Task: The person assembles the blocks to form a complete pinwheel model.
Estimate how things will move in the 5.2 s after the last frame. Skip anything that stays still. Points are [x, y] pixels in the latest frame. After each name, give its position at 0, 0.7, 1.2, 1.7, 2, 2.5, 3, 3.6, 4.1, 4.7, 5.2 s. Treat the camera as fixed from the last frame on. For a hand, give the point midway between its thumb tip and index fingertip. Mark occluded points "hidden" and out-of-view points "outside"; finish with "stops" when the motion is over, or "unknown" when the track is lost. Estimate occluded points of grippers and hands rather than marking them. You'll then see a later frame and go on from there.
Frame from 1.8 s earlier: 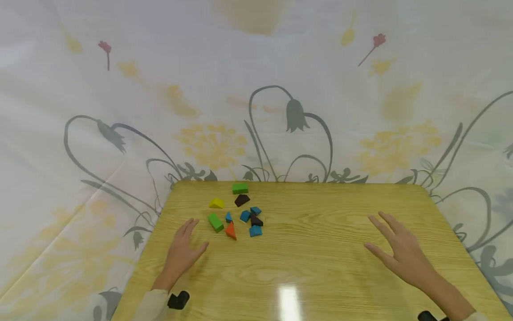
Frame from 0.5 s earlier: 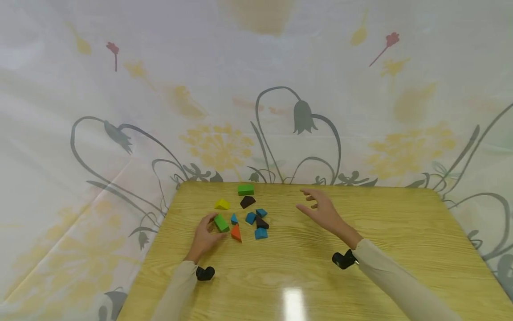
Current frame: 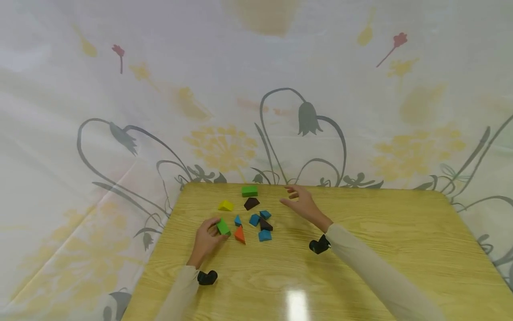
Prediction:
green rectangular block: [224, 228] [236, 243] [257, 267] [270, 283] [280, 291] [288, 294] [289, 294] [290, 294] [294, 293] stops
green rectangular block: [250, 191] [250, 191] [250, 191] [246, 192] [247, 192] [253, 192] [263, 190] [278, 190] [293, 193] [311, 203] [313, 219]
left hand: [227, 226] [239, 242] [260, 264] [274, 279] [282, 289] [291, 293] [293, 291] [294, 293] [297, 289] stops
right hand: [284, 192] [266, 189] [253, 185] [242, 188] [244, 193] [251, 189] [262, 189] [276, 191] [290, 193] [309, 202] [310, 218]

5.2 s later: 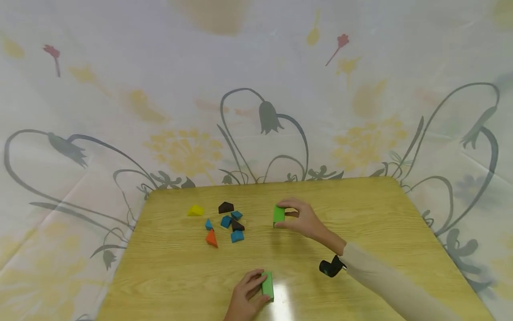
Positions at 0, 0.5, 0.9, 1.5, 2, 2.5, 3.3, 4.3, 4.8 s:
green rectangular block: [279, 215] [274, 227] [275, 237] [271, 256] [269, 260] [269, 260] stops
left hand: [271, 282] [272, 282] [274, 281] [274, 280] [273, 279] [273, 279] [273, 277] [240, 234] [242, 232]
right hand: [278, 214] [274, 227] [274, 236] [270, 254] [268, 257] [269, 262] [272, 269] [274, 278] unknown

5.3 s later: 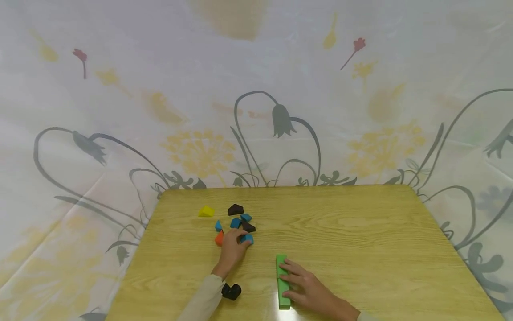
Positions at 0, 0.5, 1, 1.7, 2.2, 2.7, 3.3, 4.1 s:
blue triangular block: [248, 238] [247, 241] [254, 242] [268, 243] [275, 245] [279, 250] stops
left hand: [253, 236] [252, 240] [257, 239] [270, 242] [278, 244] [283, 247] stops

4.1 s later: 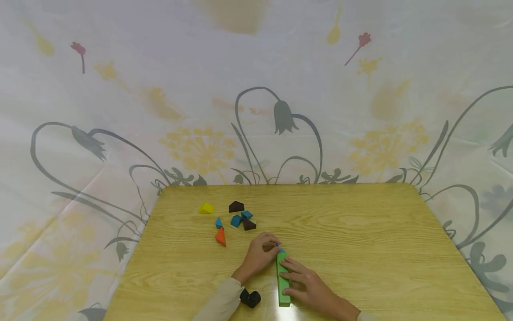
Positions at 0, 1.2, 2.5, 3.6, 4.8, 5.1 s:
orange triangular block: [220, 237] [220, 237] [226, 242] [234, 242] [246, 239] [253, 234]
left hand: [283, 245] [256, 228] [229, 237] [240, 239] [246, 236] [253, 232]

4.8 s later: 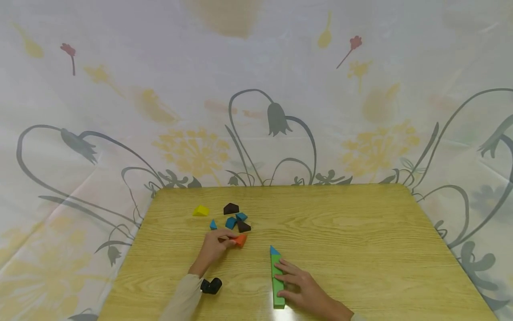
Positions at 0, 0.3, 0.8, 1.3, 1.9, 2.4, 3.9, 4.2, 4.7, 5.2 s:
orange triangular block: [240, 241] [248, 236] [260, 232] [269, 234] [279, 236] [282, 243] [282, 249] stops
left hand: [240, 238] [247, 234] [259, 231] [268, 232] [278, 234] [281, 240] [280, 246] [277, 242] [254, 229] [236, 223]

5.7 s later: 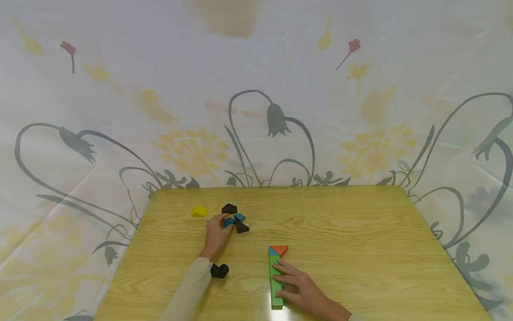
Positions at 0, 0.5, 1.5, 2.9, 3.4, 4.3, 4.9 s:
blue triangular block: [228, 222] [228, 222] [233, 227] [242, 234] [257, 233] [271, 235] [274, 238]
left hand: [234, 218] [234, 220] [235, 226] [245, 232] [259, 230] [274, 233] [277, 235]

